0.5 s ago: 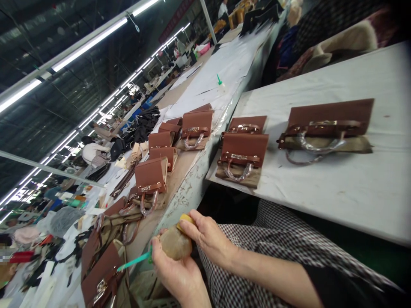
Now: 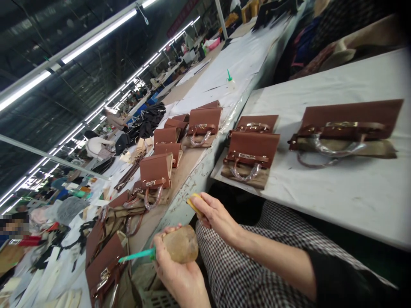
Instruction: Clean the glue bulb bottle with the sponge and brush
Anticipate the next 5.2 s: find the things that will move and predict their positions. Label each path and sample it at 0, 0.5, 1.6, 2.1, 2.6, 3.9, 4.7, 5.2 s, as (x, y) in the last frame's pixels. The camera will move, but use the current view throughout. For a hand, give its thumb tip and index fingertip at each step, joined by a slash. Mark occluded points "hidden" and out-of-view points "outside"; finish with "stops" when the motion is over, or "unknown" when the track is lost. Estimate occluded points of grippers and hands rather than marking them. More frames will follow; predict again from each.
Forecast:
glue bulb bottle with green nozzle: (179, 246) (173, 253) (189, 252) (189, 251) (180, 251) (184, 252) (193, 255) (205, 252)
yellow sponge: (195, 204) (219, 231) (213, 234) (213, 234) (221, 228) (220, 247) (225, 233) (225, 232)
left hand: (158, 235)/(167, 235) (155, 240)/(163, 242) (170, 234)/(174, 235) (170, 234)/(174, 235) (160, 236)/(168, 239) (161, 235)/(171, 237) (180, 243)/(180, 243) (204, 246)/(199, 242)
right hand: (192, 199)/(200, 210) (208, 230)/(223, 240) (209, 236)/(222, 245) (209, 236)/(221, 246) (218, 225)/(230, 236) (219, 262)/(218, 244) (212, 247)/(215, 228) (222, 248)/(221, 233)

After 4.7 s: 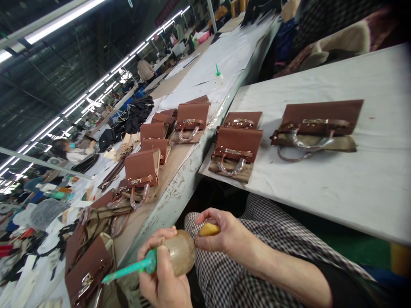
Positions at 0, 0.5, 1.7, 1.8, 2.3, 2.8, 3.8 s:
glue bulb bottle with green nozzle: (176, 254) (189, 250) (177, 250) (177, 250) (182, 252) (179, 246) (187, 243)
yellow sponge: (209, 229) (209, 228) (214, 225) (214, 229) (213, 238) (216, 220) (212, 228)
left hand: (162, 244)/(163, 243) (187, 244)/(182, 240) (155, 235)/(165, 237) (156, 236)/(165, 237) (165, 240)/(171, 240) (157, 231)/(168, 231) (186, 246)/(181, 216)
right hand: (195, 244)/(200, 224) (207, 243)/(205, 228) (205, 241)/(205, 222) (202, 256)/(203, 226) (202, 247)/(200, 236) (209, 231)/(207, 222) (202, 259)/(193, 226)

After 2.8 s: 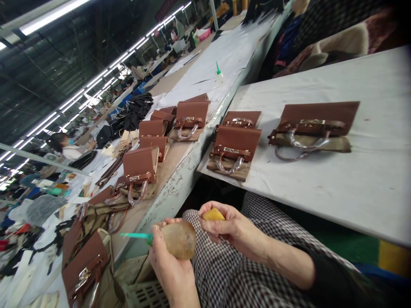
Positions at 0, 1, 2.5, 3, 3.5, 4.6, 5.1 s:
glue bulb bottle with green nozzle: (176, 240) (184, 238) hidden (183, 247) hidden (180, 241) (188, 241)
yellow sponge: (213, 216) (209, 224) (207, 228) (215, 216) (213, 217) (211, 215) (207, 235)
left hand: (154, 226)/(166, 226) (183, 241)/(178, 212) unknown
right hand: (206, 226)/(204, 217) (198, 253)/(191, 222) (205, 227)/(209, 228) (206, 220)/(212, 222) (206, 222)/(211, 225) (209, 222)/(207, 223) (203, 236)/(206, 240)

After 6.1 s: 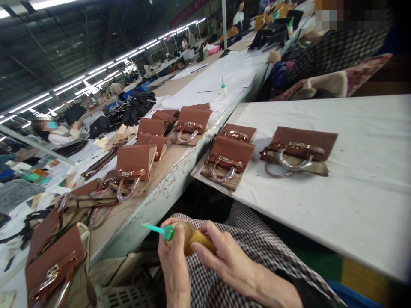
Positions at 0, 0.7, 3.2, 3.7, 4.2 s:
glue bulb bottle with green nozzle: (184, 237) (188, 235) hidden hidden (202, 216)
yellow sponge: (201, 240) (207, 229) hidden hidden (246, 209)
left hand: (176, 224)/(181, 225) (185, 223)/(184, 225) unknown
right hand: (198, 238)/(203, 238) (204, 229)/(208, 231) unknown

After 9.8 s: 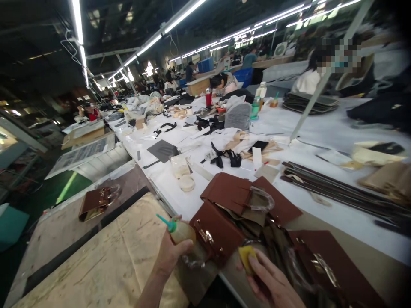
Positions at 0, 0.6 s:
glue bulb bottle with green nozzle: (182, 234) (156, 205)
yellow sponge: (247, 258) (185, 198)
left hand: (190, 240)/(180, 217) (160, 203)/(158, 201)
right hand: (249, 257)/(240, 261) (186, 195)/(185, 196)

